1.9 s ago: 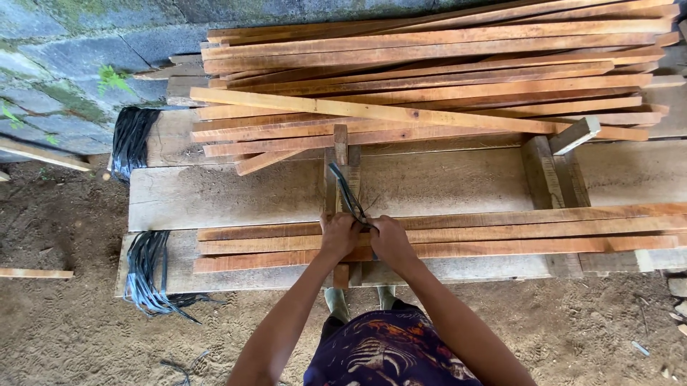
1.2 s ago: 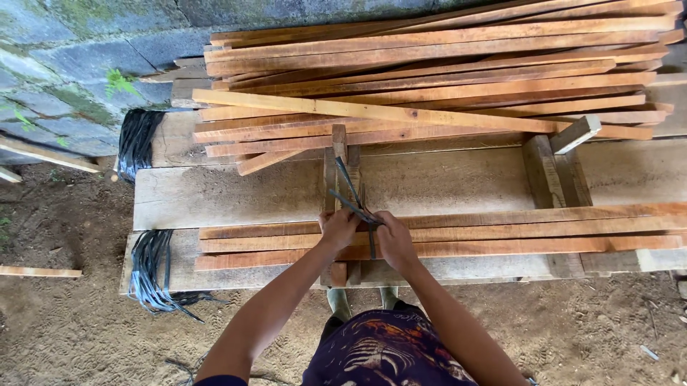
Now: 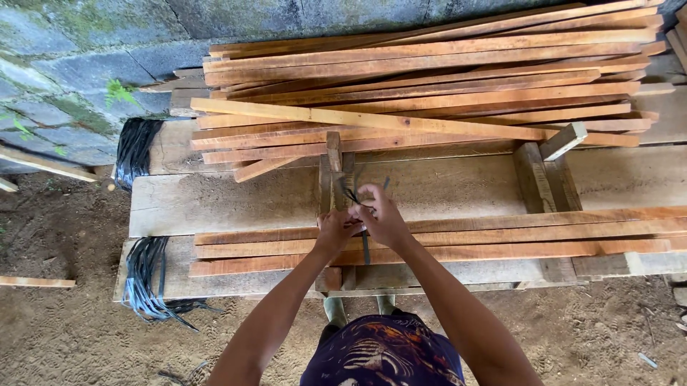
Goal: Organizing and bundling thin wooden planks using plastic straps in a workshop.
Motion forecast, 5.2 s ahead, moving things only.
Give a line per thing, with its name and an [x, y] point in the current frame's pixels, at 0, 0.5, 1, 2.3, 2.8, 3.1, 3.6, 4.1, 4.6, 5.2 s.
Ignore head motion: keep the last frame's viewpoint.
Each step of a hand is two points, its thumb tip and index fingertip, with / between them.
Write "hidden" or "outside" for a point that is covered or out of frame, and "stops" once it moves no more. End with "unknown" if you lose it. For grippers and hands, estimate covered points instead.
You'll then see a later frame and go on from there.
left hand: [365, 227]/[359, 222] [365, 221]/[361, 220] [365, 224]/[365, 217] [360, 228]/[345, 228] [359, 225]/[346, 226] [358, 225]/[359, 221] [361, 230]/[361, 224] [358, 226]/[357, 226] [353, 231]/[350, 232] [360, 225]/[354, 227]
right hand: [357, 205]/[359, 191] [367, 228]/[369, 215] [366, 225]/[364, 216] [365, 227]/[368, 228] [362, 223]/[376, 231] [365, 225]/[370, 228] [363, 226]/[369, 223] [365, 225]/[364, 223] [379, 217]/[378, 217] [368, 203]/[370, 210]

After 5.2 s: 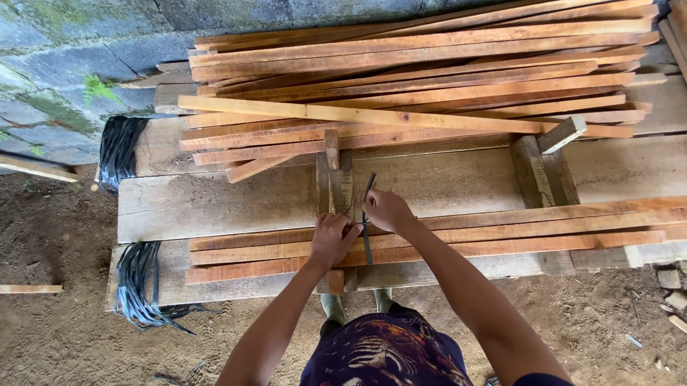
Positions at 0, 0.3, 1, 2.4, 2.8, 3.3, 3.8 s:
left hand: [359, 226]/[353, 228] [357, 226]/[352, 231] [353, 228]/[347, 235] [296, 223]/[286, 230] [298, 272]/[295, 224] [301, 267]/[298, 222] [231, 227]/[227, 213]
right hand: [366, 204]/[369, 211] [359, 188]/[368, 195] [359, 194]/[368, 203] [375, 216]/[388, 226] [381, 268]/[377, 216] [375, 261]/[377, 214] [293, 244]/[316, 211]

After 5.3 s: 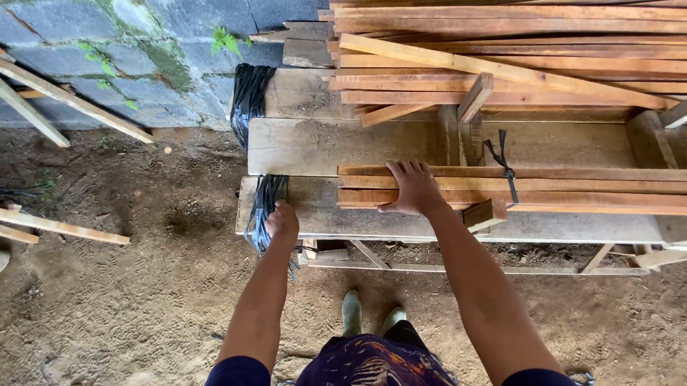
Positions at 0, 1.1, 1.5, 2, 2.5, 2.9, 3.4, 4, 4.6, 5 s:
bundle of thin wooden planks: [574, 191] [574, 191] [574, 191] [574, 191] [574, 191] [571, 193] [560, 198] [576, 197] stops
black plastic strap: hidden [460, 240] [542, 244] [590, 201] [585, 184] [648, 165] [627, 167] [636, 163] [616, 176] [592, 184]
left hand: [290, 210]/[281, 210] [442, 233]/[445, 235] [496, 229]/[504, 229] [562, 191]/[563, 189] [576, 178]/[573, 180] [582, 186]/[561, 174] [604, 222]/[602, 174] [608, 222]/[613, 178] [585, 235]/[581, 222] [592, 229]/[586, 223]
right hand: [379, 212]/[387, 163] [483, 248]/[468, 247] [586, 259]/[573, 255] [607, 218]/[611, 186] [610, 196]/[602, 190] [649, 163]/[647, 166] [628, 168]/[626, 176] [635, 163]/[626, 167] [621, 174]/[613, 178] [619, 176]/[613, 183]

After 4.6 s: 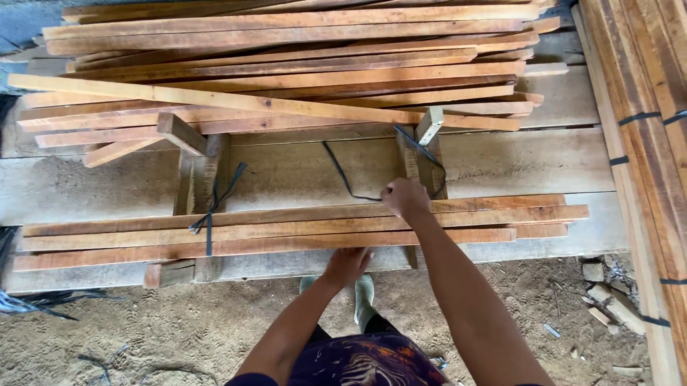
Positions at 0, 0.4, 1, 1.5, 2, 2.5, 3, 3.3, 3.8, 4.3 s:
black plastic strap: [386, 196] [380, 201] [405, 241] [405, 244] [415, 244] [417, 207] [391, 196] [394, 194] [396, 188] [397, 194]
left hand: [371, 255]/[372, 241] [390, 245]/[388, 238] [406, 273]/[413, 273] [397, 280]/[404, 278] [413, 283]/[423, 281] [407, 213]/[421, 202] [393, 183]/[397, 183] [395, 185]/[396, 184] [400, 187]/[400, 184] [391, 183]/[394, 184]
right hand: [388, 194]/[388, 197] [383, 198]/[389, 202] [395, 196]/[394, 199] [410, 273]/[402, 260] [418, 237]/[413, 235] [422, 172]/[414, 166] [398, 165]/[394, 165] [405, 175]/[401, 173] [401, 187]/[400, 186] [410, 180]/[408, 182]

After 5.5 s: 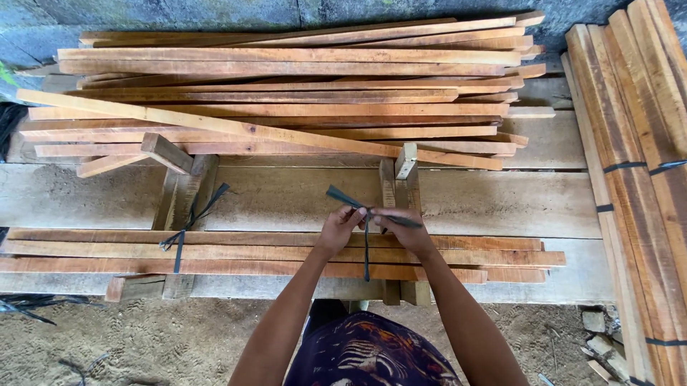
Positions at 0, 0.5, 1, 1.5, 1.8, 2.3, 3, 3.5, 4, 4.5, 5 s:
left hand: [364, 208]/[370, 215] [365, 214]/[367, 211] [366, 221]/[368, 217] [365, 221]/[365, 219] [365, 218]/[364, 216] [366, 221]/[367, 219] [365, 227]/[364, 225] [363, 222]/[360, 222] [364, 226]/[362, 229] [361, 206]/[365, 228] [361, 212]/[367, 236]
right hand: [379, 218]/[374, 208] [384, 201]/[389, 209] [377, 221]/[374, 212] [377, 198]/[378, 200] [380, 200]/[378, 204] [377, 205]/[383, 212] [373, 205]/[382, 209] [377, 221]/[375, 214] [374, 209]/[387, 217] [377, 180]/[380, 188] [360, 178]/[362, 191]

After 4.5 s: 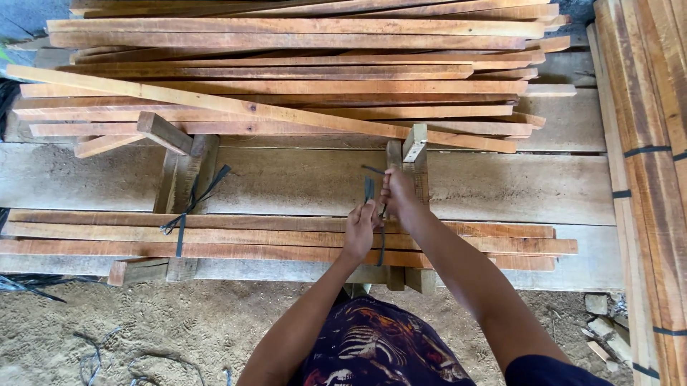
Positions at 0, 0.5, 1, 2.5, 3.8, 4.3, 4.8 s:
black plastic strap: [381, 216] [377, 212] [373, 220] [376, 222] [374, 229] [374, 232] [377, 223]
left hand: [370, 198]/[374, 221] [370, 205]/[376, 229] [365, 219]/[367, 242] [368, 217]/[368, 241] [367, 222]/[368, 246] [367, 220]/[368, 244] [372, 212]/[369, 231]
right hand: [387, 170]/[390, 179] [369, 167]/[371, 181] [347, 187]/[357, 199] [366, 181]/[372, 192] [350, 195]/[361, 208] [350, 199]/[356, 210] [393, 189]/[391, 203]

